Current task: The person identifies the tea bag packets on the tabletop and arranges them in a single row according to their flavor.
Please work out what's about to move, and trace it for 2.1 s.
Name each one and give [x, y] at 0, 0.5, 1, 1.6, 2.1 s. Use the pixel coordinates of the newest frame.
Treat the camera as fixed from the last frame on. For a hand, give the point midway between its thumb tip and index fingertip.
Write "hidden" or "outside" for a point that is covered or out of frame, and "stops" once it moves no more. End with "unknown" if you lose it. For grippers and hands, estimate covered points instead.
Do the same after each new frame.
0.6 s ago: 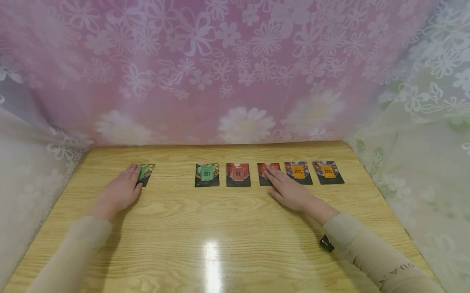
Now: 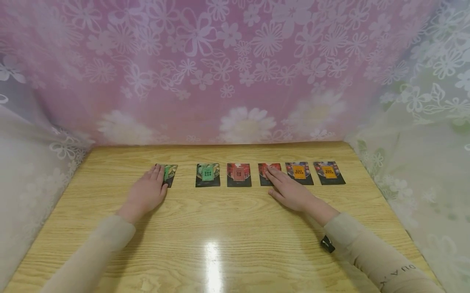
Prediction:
green and black tea bag packet: [162, 176] [170, 176] [170, 175] [174, 176] hidden
left hand: [171, 176] [179, 175] [181, 175] [185, 176] unknown

